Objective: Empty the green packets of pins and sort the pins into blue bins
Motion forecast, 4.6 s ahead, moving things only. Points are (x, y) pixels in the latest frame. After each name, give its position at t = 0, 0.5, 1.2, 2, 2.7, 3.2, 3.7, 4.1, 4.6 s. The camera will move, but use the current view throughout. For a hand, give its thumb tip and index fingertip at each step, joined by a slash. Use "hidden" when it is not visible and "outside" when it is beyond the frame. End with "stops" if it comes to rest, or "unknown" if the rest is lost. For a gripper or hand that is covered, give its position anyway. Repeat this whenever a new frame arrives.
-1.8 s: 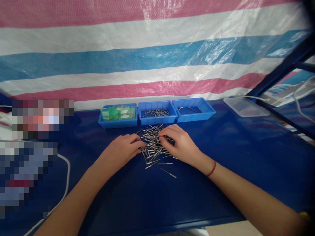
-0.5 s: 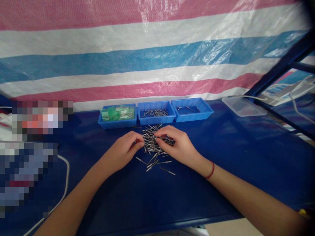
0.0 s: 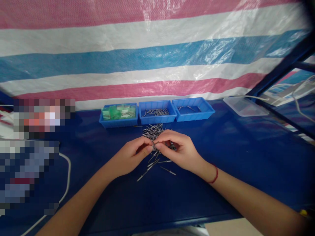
silver metal pin: (153, 144) (154, 141) (190, 108) hidden hidden hidden hidden hidden hidden
silver metal pin: (142, 176) (142, 176) (142, 176) (146, 146) (153, 143) (150, 140) (185, 104) hidden hidden
silver metal pin: (169, 171) (169, 171) (169, 171) (169, 171) (169, 171) (169, 171) (169, 171) (169, 170) (152, 141)
left hand: (153, 147)/(154, 149) (151, 144)/(150, 147) (157, 183)/(143, 165) (148, 148)/(147, 155) (156, 148)/(157, 150) (151, 145)/(150, 140) (159, 168)/(164, 161) (168, 170)/(167, 169) (150, 144)/(153, 144)
right hand: (157, 146)/(155, 145) (160, 145)/(157, 147) (200, 104)/(191, 110) (156, 148)/(150, 145) (155, 144)/(155, 145) (155, 143)/(154, 146) (193, 105)/(188, 108) (181, 114)/(179, 116) (156, 145)/(152, 147)

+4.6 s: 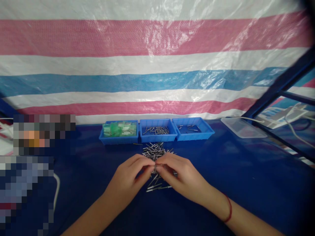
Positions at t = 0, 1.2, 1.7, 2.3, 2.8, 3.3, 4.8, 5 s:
silver metal pin: hidden hidden hidden (155, 176) (156, 164) (157, 166) hidden hidden
left hand: (152, 167)/(155, 166) (152, 165)/(153, 165) (154, 196)/(154, 184) (150, 177)/(152, 178) (155, 168)/(156, 168) (160, 172)/(159, 174) (150, 173)/(150, 175) (153, 169)/(154, 171)
right hand: (159, 169)/(155, 171) (159, 167)/(159, 171) (193, 126)/(194, 127) (175, 145)/(172, 145) (160, 169)/(156, 166) (159, 171)/(158, 170) (174, 143)/(171, 151) (165, 161)/(160, 159)

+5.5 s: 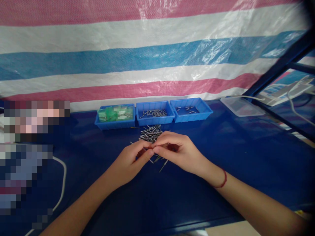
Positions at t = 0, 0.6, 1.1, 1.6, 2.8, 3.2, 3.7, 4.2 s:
silver metal pin: (152, 148) (148, 147) (172, 112) hidden hidden hidden hidden hidden
silver metal pin: hidden hidden hidden hidden (152, 148) (157, 143) (153, 147) (150, 147)
left hand: (155, 151)/(156, 153) (151, 150)/(150, 149) (146, 146)/(148, 143) (146, 156)/(146, 157) (146, 145)/(148, 144) (151, 147)/(153, 149) (155, 150)/(156, 150) (151, 149)/(150, 148)
right hand: (155, 151)/(153, 151) (157, 147)/(152, 146) (173, 120)/(169, 124) (178, 118)/(176, 122) (151, 157)/(152, 156) (157, 146)/(154, 145) (157, 149)/(151, 147) (152, 153)/(151, 156)

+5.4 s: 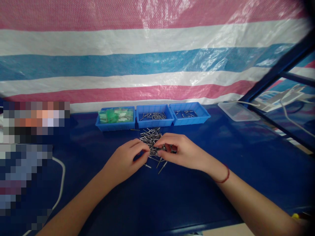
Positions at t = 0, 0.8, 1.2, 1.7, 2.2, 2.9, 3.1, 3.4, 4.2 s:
silver metal pin: hidden (153, 150) (152, 144) (157, 141) hidden hidden hidden hidden hidden
silver metal pin: hidden hidden hidden hidden hidden (137, 141) (152, 150) (153, 150) (147, 145)
left hand: (148, 154)/(149, 155) (150, 151)/(153, 151) (146, 147)/(149, 145) (147, 148)/(149, 144) (122, 147)/(125, 146) (136, 144)/(136, 144) (154, 152)/(153, 153) (154, 152)/(153, 154) (151, 149)/(149, 147)
right hand: (159, 153)/(155, 150) (153, 158)/(152, 158) (157, 147)/(150, 145) (160, 144)/(158, 147) (189, 111)/(190, 107) (154, 151)/(149, 146) (154, 154)/(151, 150) (156, 152)/(155, 150) (153, 151)/(151, 153)

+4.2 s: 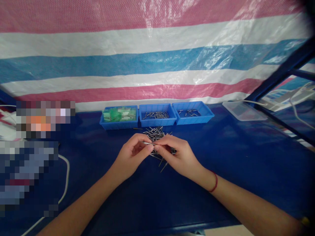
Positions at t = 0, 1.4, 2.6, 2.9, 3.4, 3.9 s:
silver metal pin: hidden (141, 155) (153, 145) (156, 143) (186, 111) hidden
left hand: (154, 147)/(151, 146) (140, 151)/(142, 153) (150, 147)/(150, 146) (149, 146)/(149, 145) (144, 156)/(137, 153) (141, 153)/(137, 158)
right hand: (155, 149)/(153, 151) (169, 127)/(167, 135) (156, 148)/(152, 148) (159, 148)/(158, 149) (191, 110)/(191, 114) (172, 127)/(173, 133)

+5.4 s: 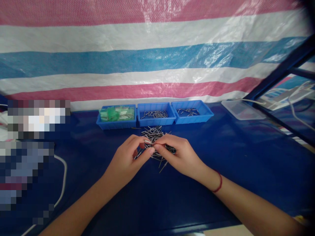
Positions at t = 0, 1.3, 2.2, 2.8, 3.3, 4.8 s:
silver metal pin: hidden (150, 148) (151, 139) hidden hidden hidden
silver metal pin: hidden hidden hidden (137, 145) (150, 151) hidden
left hand: (151, 150)/(149, 144) (147, 149)/(149, 153) (151, 153)/(149, 143) (133, 143)/(134, 146) (151, 151)/(150, 158) (145, 153)/(144, 156)
right hand: (156, 146)/(153, 149) (156, 152)/(154, 148) (158, 144)/(157, 148) (179, 117)/(177, 121) (153, 155)/(149, 153) (170, 123)/(169, 131)

